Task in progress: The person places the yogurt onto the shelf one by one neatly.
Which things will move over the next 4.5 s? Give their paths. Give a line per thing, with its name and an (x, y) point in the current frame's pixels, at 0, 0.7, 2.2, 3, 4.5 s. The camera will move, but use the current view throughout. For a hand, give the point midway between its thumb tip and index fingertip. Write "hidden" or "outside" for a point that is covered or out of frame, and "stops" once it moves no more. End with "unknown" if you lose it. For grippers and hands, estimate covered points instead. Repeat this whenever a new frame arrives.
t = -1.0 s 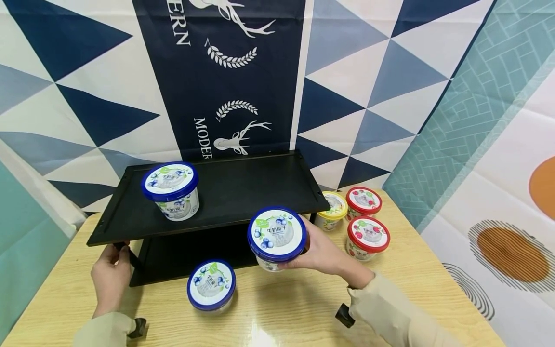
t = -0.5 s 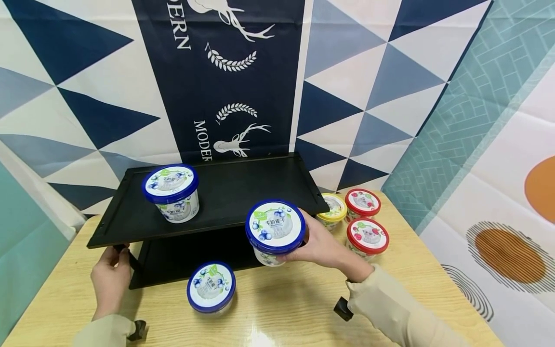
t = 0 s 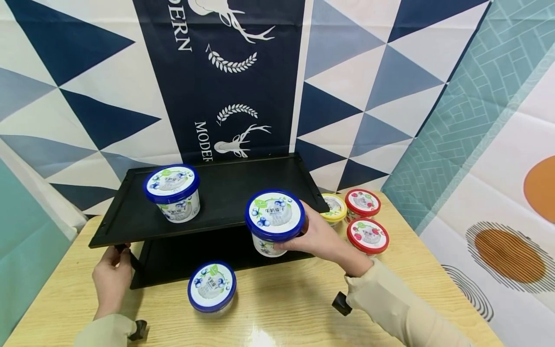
yogurt tub with blue lid: (274, 223) (270, 208) (258, 187) (248, 184) (231, 186)
right hand: (287, 220) (282, 206) (271, 183) (260, 180) (242, 183)

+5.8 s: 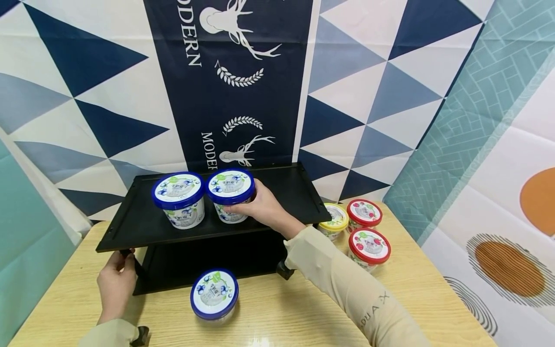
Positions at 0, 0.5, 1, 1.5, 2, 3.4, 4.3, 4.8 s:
right hand: (242, 192) (242, 193) (242, 192) (242, 192) (242, 193) (261, 191) (276, 194) (278, 203)

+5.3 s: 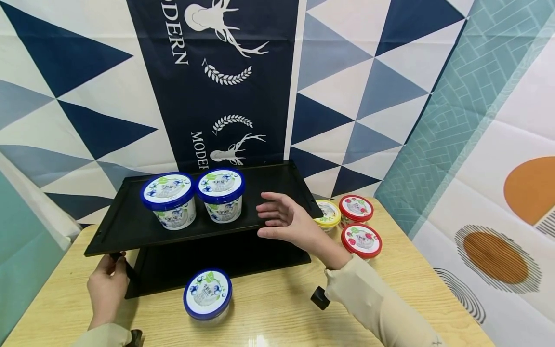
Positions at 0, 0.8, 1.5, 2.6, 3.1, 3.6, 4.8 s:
right hand: (270, 210) (263, 238) (256, 253) (246, 273) (240, 282) (235, 286) (224, 293)

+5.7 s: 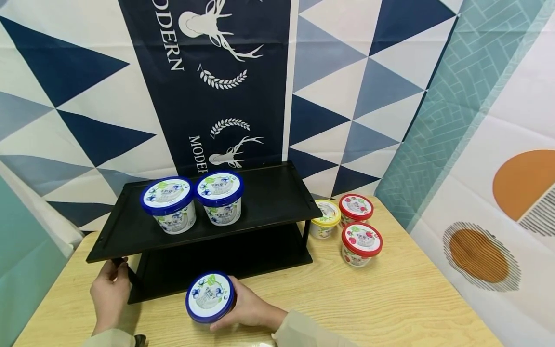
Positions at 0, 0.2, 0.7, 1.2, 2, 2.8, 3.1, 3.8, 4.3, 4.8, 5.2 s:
yogurt tub with blue lid: (211, 298) (211, 297) (211, 296) (217, 290) (240, 268) (263, 252) (273, 242) (278, 236) (282, 221) (284, 213) (284, 211)
right hand: (222, 300) (222, 300) (223, 297) (229, 290) (252, 268) (277, 249) (286, 239) (292, 233) (297, 220) (298, 213) (298, 209)

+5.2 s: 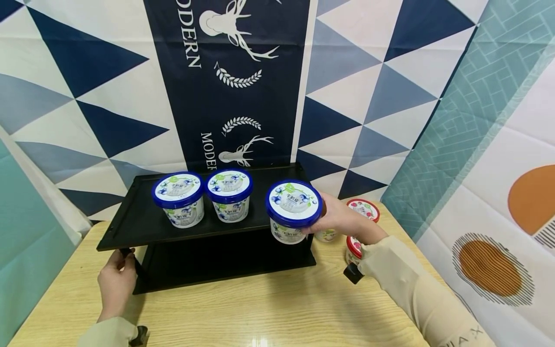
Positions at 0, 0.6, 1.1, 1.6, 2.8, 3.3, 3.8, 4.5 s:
yogurt tub with blue lid: (293, 211) (293, 205) (292, 201) (293, 195) (284, 188) (282, 189) (280, 189) (277, 190)
right hand: (307, 210) (306, 203) (304, 200) (304, 195) (296, 185) (294, 185) (292, 186) (288, 187)

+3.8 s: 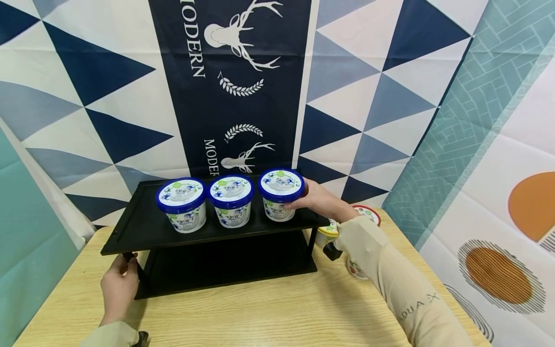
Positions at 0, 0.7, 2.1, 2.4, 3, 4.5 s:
right hand: (292, 191) (289, 192) (290, 193) (289, 195) (288, 196) (308, 191)

